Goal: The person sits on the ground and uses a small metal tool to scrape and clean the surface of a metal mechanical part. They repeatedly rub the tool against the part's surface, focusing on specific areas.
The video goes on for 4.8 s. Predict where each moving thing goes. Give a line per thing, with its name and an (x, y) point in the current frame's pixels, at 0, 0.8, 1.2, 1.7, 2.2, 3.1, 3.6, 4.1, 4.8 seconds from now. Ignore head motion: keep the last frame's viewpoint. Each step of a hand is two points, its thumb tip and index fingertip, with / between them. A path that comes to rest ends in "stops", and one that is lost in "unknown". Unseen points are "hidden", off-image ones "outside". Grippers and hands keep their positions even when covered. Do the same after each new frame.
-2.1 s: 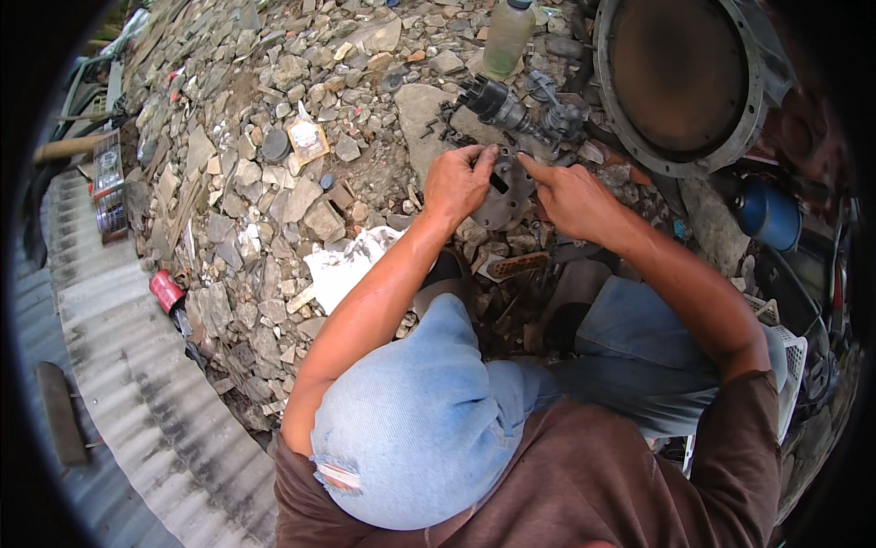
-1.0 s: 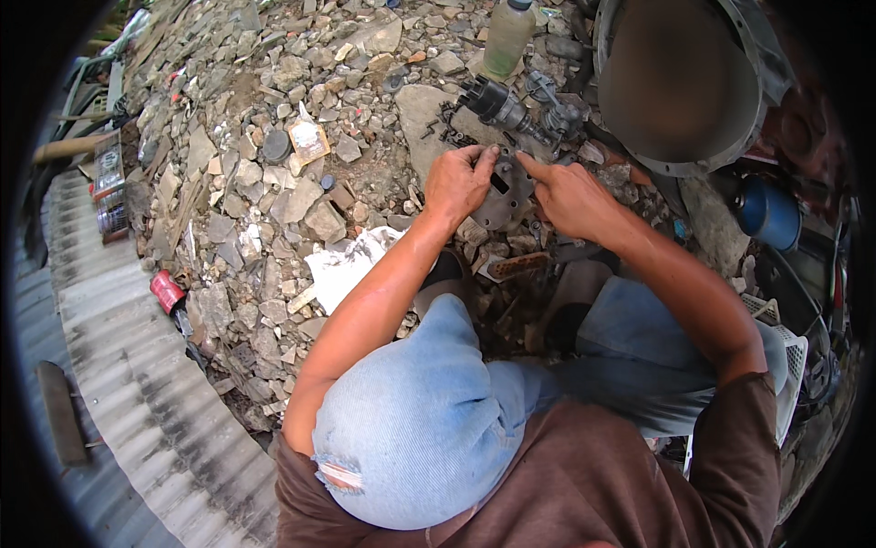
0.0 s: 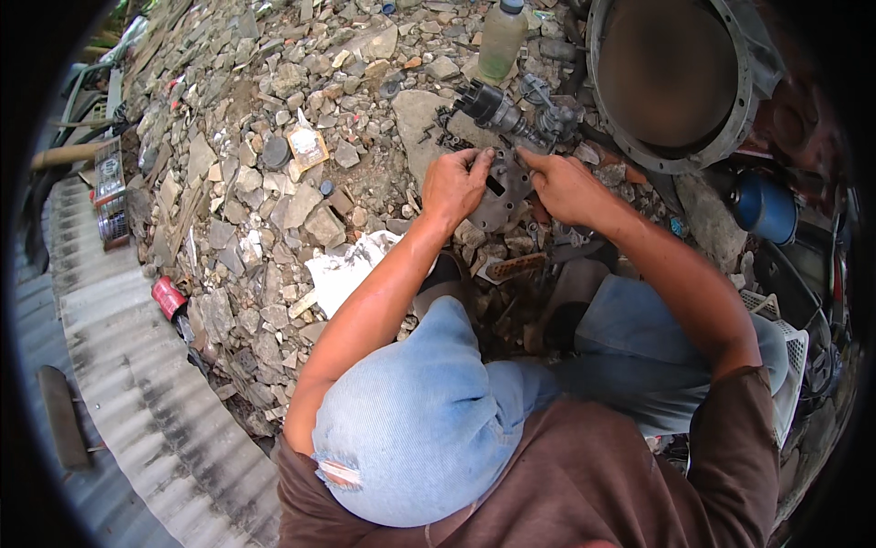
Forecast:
small metal scraper blade: (513, 148) (510, 158) (510, 158) (505, 161) (505, 163) (502, 156) (504, 157) (504, 156) (516, 173)
right hand: (536, 175)/(521, 148) (545, 194)/(524, 161) (544, 194)/(523, 163) (540, 199)/(518, 166) (537, 197)/(517, 166) (535, 195)/(518, 162) (539, 196)/(519, 162) (538, 197)/(518, 164) (545, 206)/(525, 172)

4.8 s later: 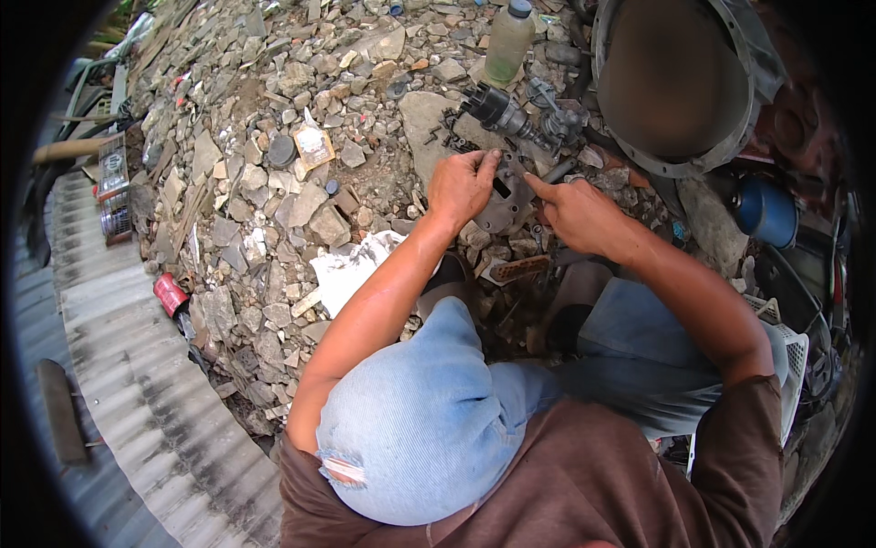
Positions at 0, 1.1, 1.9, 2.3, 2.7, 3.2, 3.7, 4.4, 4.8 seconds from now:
left hand: (497, 150)/(488, 159) (494, 201)/(465, 177) (500, 183)/(469, 158) (499, 178)/(477, 159) stops

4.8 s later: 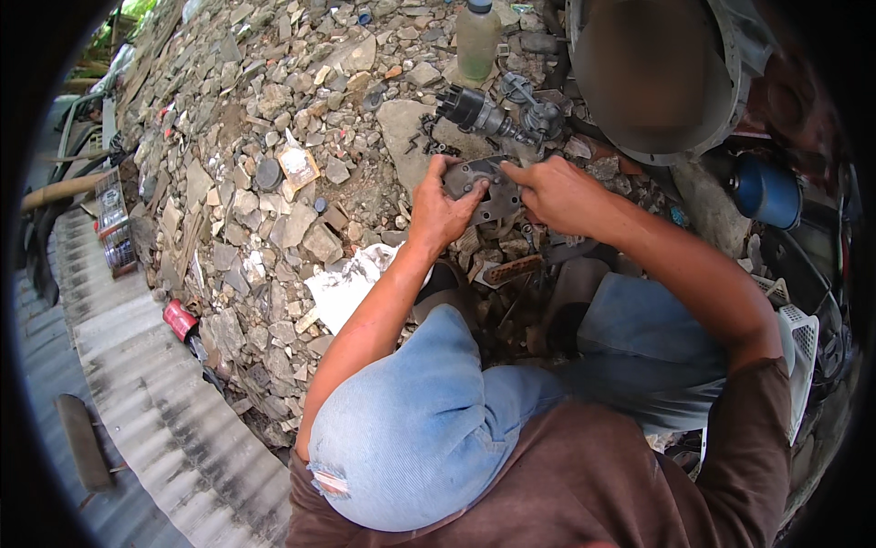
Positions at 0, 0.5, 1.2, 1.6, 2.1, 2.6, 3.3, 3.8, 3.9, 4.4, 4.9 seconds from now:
small metal scraper blade: (497, 164) (507, 184) (501, 173) (492, 167) (505, 179) (491, 166) (488, 161) (489, 161) (493, 164) (500, 167) (500, 161)
right hand: (526, 196)/(509, 172) (545, 207)/(520, 181) (536, 202)/(512, 173) (530, 197)/(505, 168) (536, 203)/(510, 173) (528, 196)/(505, 169) (524, 192)/(502, 163) (527, 188)/(503, 162) stops

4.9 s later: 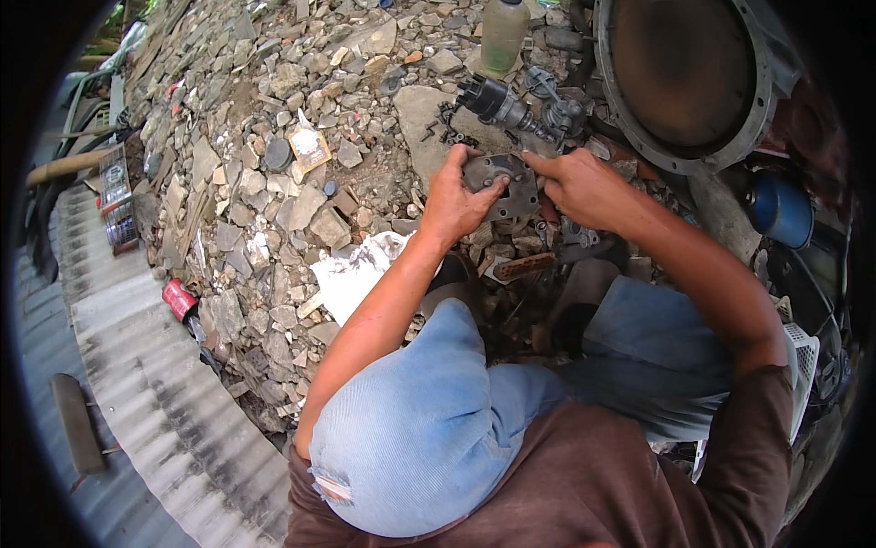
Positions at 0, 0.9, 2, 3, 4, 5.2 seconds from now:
small metal scraper blade: (517, 155) (518, 170) (507, 158) (515, 164) (571, 150) (538, 191)
left hand: (506, 178)/(482, 156) (505, 180)/(479, 158) (503, 177)/(475, 156) (502, 177)/(478, 156) (471, 175)/(444, 151) (466, 134)/(451, 158)
right hand: (550, 187)/(526, 157) (551, 198)/(527, 168) (542, 187)/(517, 159) (551, 196)/(528, 168) (591, 185)/(575, 166) (573, 216)/(551, 194)

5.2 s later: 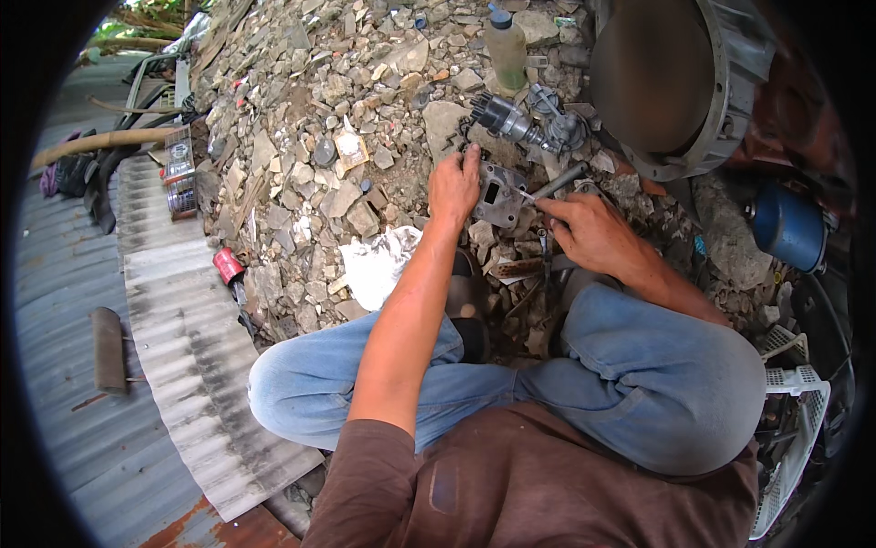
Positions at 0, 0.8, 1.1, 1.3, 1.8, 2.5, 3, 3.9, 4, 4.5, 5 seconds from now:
small metal scraper blade: (528, 197) (520, 192) (524, 192) (526, 179) (522, 193) (519, 191) (521, 191) (518, 184) (521, 191) stops

